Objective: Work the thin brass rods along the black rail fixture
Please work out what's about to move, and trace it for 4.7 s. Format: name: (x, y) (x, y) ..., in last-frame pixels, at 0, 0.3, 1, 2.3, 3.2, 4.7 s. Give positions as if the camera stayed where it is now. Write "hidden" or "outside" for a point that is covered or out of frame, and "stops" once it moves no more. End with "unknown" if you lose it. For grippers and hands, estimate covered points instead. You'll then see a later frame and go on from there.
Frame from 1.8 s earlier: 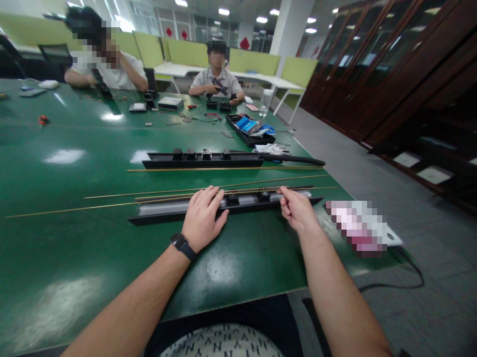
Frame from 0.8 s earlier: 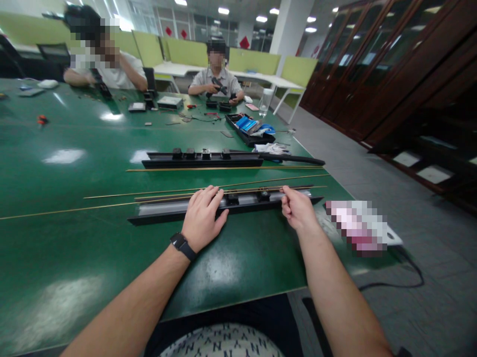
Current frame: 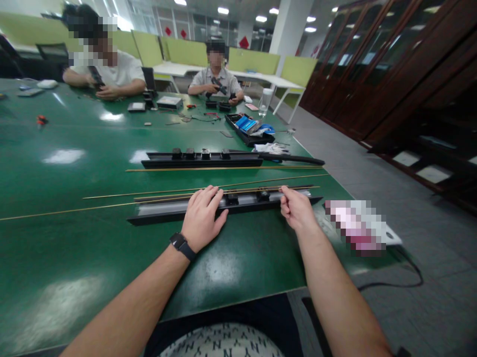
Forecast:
long thin brass rod: (164, 200) (161, 201) (156, 202) (150, 203) (147, 203) (143, 204)

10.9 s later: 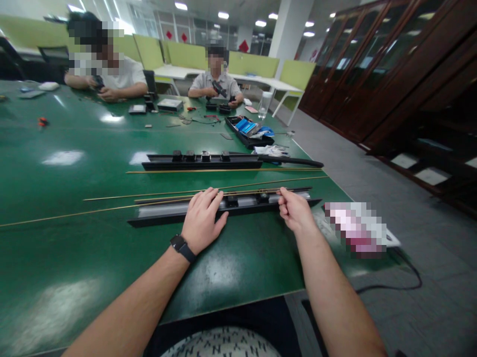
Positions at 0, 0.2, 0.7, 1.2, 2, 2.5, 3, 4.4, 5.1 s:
long thin brass rod: (147, 204) (150, 204) (152, 204) (154, 203) (157, 203) (160, 202) (165, 202) (175, 200) (183, 200)

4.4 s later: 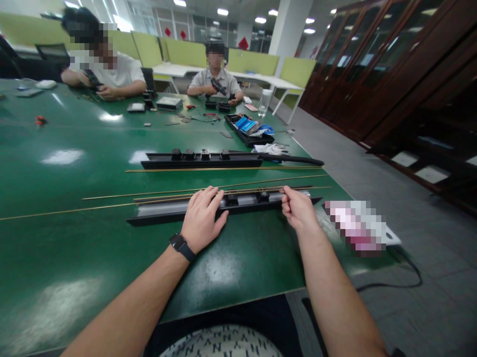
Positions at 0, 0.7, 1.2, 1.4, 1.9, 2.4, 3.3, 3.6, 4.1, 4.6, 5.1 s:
long thin brass rod: (174, 199) (182, 199) (187, 198) (188, 198) (193, 198) (197, 197) (203, 197) (203, 198) (206, 197) stops

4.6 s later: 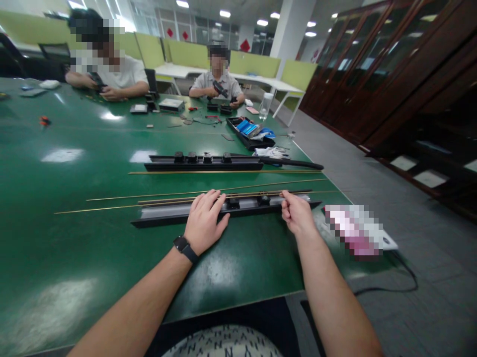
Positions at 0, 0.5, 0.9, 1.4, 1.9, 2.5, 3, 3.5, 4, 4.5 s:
long thin brass rod: (208, 198) (211, 198) (213, 198) (213, 198) (214, 197) (213, 198) (213, 198) (217, 199) (221, 198) (225, 197)

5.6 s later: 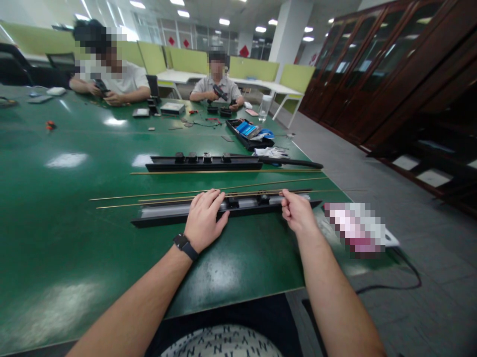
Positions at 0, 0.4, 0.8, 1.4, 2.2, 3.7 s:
long thin brass rod: (234, 196) (239, 195) (243, 195) (251, 195) (260, 194) (271, 194)

